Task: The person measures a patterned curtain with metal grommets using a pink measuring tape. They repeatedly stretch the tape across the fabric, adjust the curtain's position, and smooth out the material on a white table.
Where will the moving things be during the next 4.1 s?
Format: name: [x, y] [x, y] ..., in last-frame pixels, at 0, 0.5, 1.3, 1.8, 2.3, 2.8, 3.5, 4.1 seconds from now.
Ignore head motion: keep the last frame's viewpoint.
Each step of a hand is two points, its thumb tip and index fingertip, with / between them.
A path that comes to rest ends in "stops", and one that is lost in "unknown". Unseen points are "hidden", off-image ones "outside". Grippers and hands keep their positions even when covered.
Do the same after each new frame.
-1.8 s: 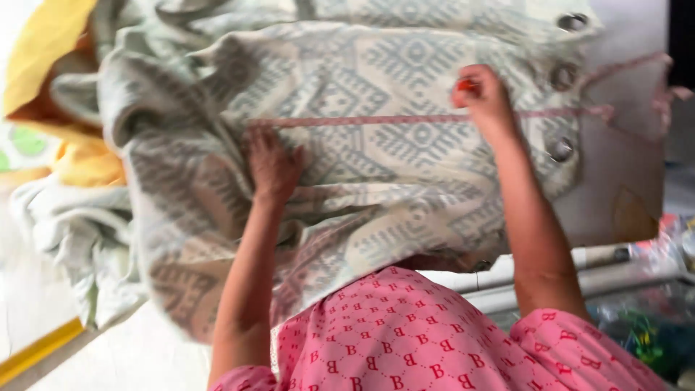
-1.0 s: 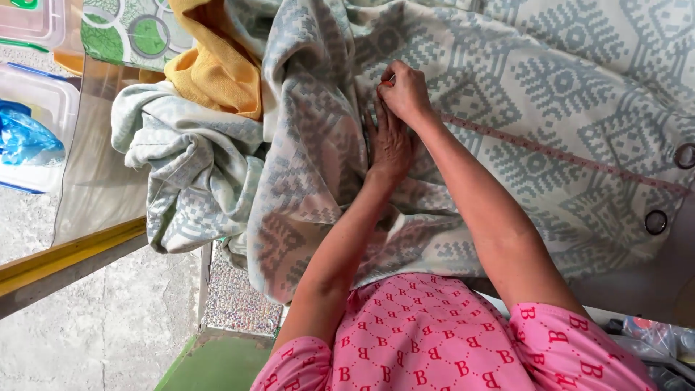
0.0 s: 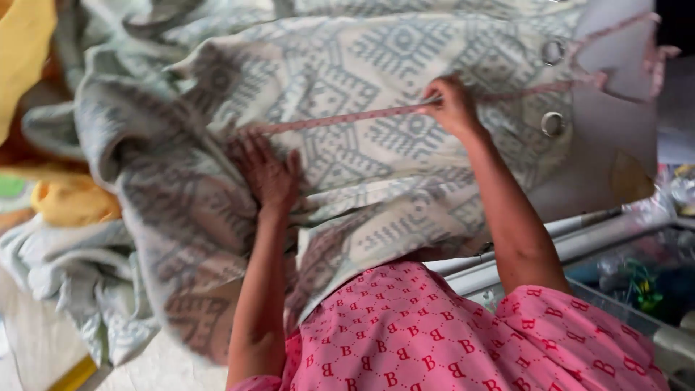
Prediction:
patterned curtain with metal grommets: [326, 147] [332, 120] [313, 107] [302, 109] [326, 114] [329, 115] [356, 131] [357, 109]
pink measuring tape: [494, 98] [561, 65] [565, 32] [566, 93] [566, 93] [566, 93] [602, 44] [589, 36]
left hand: [297, 152]/[253, 130] [290, 153]/[251, 129] [252, 69]/[212, 54] [306, 92]/[279, 64] [296, 84]/[267, 58] [320, 133]/[280, 95] [299, 123]/[260, 94] [284, 92]/[240, 72]
right hand: [418, 109]/[424, 94] [584, 99]/[580, 75] [543, 39]/[537, 28] [488, 160]/[512, 143] [544, 222]/[552, 225] [492, 181]/[507, 144] [578, 73]/[582, 45] [567, 17]/[562, 21]

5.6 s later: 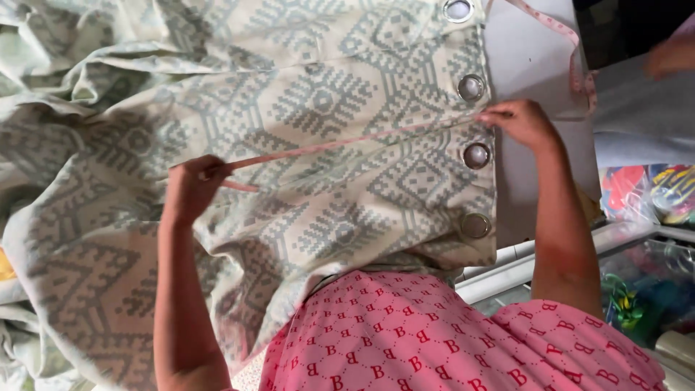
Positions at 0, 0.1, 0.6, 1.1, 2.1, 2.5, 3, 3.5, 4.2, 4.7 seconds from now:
patterned curtain with metal grommets: [239, 147] [239, 147] [239, 147] [239, 147] [239, 147] [239, 147] [239, 147] [239, 147] [245, 183] [241, 205]
left hand: [234, 170]/[230, 167] [218, 173]/[210, 172] [198, 173]/[189, 179] [172, 192]/[172, 192] [155, 199]/[155, 192] [156, 196]/[156, 192] [158, 194]/[156, 192] [161, 198]/[162, 192] [213, 195]/[164, 187] [212, 198]/[164, 188]
right hand: [481, 117]/[480, 112] [494, 113]/[493, 106] [499, 108]/[502, 107] [497, 110]/[497, 107] [499, 111]/[500, 108] [499, 110]/[500, 109] [498, 111]/[499, 109] [504, 113]/[497, 111] [469, 122]/[483, 113] [472, 117]/[486, 110]

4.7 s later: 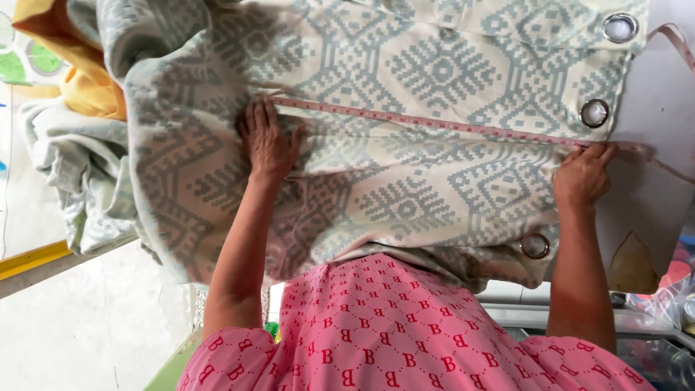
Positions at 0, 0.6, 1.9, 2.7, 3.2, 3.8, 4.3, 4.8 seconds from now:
patterned curtain with metal grommets: [353, 136] [353, 138] [331, 126] [333, 130] [333, 126] [348, 126] [345, 128] [337, 121]
pink measuring tape: [538, 138] [494, 140] [444, 134] [554, 144] [638, 140] [609, 86] [619, 124] [586, 172]
small red marking chalk: hidden [423, 105] [273, 72] hidden hidden hidden hidden hidden
left hand: [303, 125]/[266, 97] [307, 129]/[267, 102] [307, 126]/[270, 99] [311, 133]/[274, 100] [301, 108]/[274, 81] [304, 59]/[279, 26] [303, 60]/[280, 32] [304, 141]/[274, 111]
right hand: [580, 145]/[597, 143] [410, 113]/[415, 93] [269, 65]/[267, 59] [480, 141]/[488, 133] [615, 159]/[635, 135] [571, 84]/[576, 74] [610, 166]/[616, 153] [545, 236]/[560, 242]

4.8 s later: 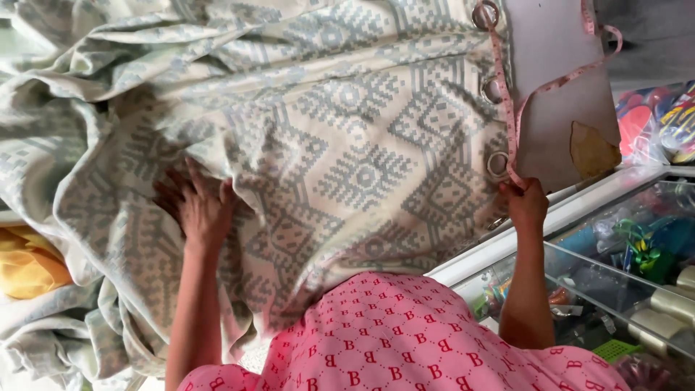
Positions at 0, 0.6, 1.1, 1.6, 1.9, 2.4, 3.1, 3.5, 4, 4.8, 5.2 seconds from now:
patterned curtain with metal grommets: [255, 152] [256, 152] [270, 141] [275, 152] [287, 151] [279, 139] [281, 122] [285, 117] [285, 103] [281, 141] [292, 141]
pink measuring tape: [523, 109] [545, 157] [544, 110] [567, 108] [556, 91] [554, 177] [552, 183] [575, 174] [594, 159] [614, 136] [553, 136]
left hand: [232, 182]/[187, 162] [236, 193]/[177, 145] [211, 149]/[176, 133] [218, 136]/[166, 106] [225, 154]/[170, 124] [370, 117]/[368, 72] [473, 126]/[485, 83] [472, 80]/[480, 34] [501, 54]/[511, 25] [333, 103]/[323, 82] [153, 106]/[145, 93]
right hand: [503, 184]/[519, 184] [538, 197]/[540, 195] [569, 98]/[574, 81] [501, 58]/[507, 39] [512, 50]/[512, 33] [532, 249]/[528, 236] [490, 263]/[495, 267] [516, 216]/[517, 216] [516, 215]/[516, 220] [537, 155]/[542, 148] [484, 117]/[499, 92]

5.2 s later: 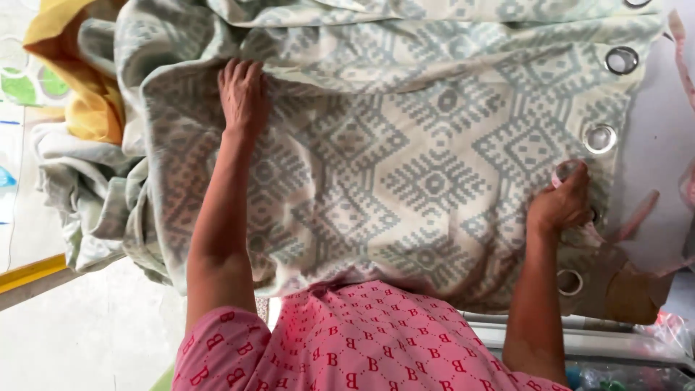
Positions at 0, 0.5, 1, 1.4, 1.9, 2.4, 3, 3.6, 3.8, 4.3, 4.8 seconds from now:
patterned curtain with metal grommets: [364, 147] [355, 140] [343, 134] [344, 141] [455, 130] stops
pink measuring tape: [635, 223] [624, 220] [675, 251] [678, 209] [614, 214] [617, 210] [651, 220] [544, 178] [525, 176] [566, 189] [583, 163]
left hand: [261, 77]/[260, 64] [277, 81]/[258, 40] [300, 115]/[269, 74] [313, 120]/[290, 76] [461, 215]/[460, 216] [433, 217]/[440, 188] [381, 206]/[375, 207] [285, 142]/[280, 145] [288, 136]/[278, 140] stops
right hand: [559, 183]/[585, 162] [577, 175]/[587, 160] [574, 181]/[590, 160] [694, 203]/outside [529, 236]/[531, 229] [522, 225]/[522, 217] [541, 215]/[546, 217] [554, 177]/[556, 178] [529, 176]/[532, 181] [577, 200]/[579, 194] [642, 181]/[628, 173]

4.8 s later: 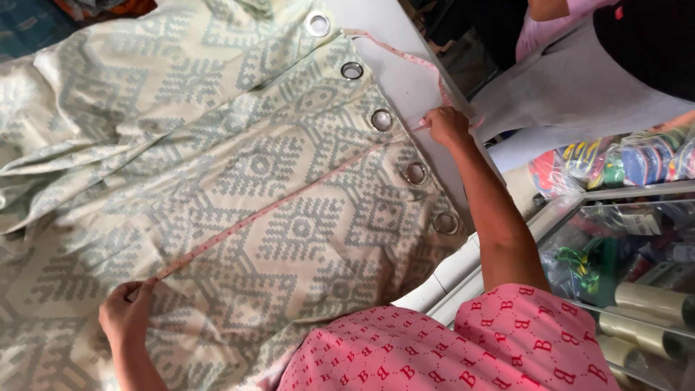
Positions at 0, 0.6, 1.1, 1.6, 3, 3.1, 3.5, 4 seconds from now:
patterned curtain with metal grommets: [195, 201] [195, 201] [195, 201] [195, 201] [188, 195] [187, 195] [181, 198] [182, 203]
pink measuring tape: [386, 140] [364, 158] [348, 165] [323, 148] [353, 124] stops
left hand: [151, 278]/[147, 290] [157, 275]/[148, 282] [128, 280]/[124, 281] [116, 253]/[93, 271] [143, 267]/[117, 253] stops
right hand: [433, 125]/[423, 125] [371, 165]/[368, 152] [382, 148]/[386, 143] [376, 123]/[380, 120] [397, 102]/[395, 104] stops

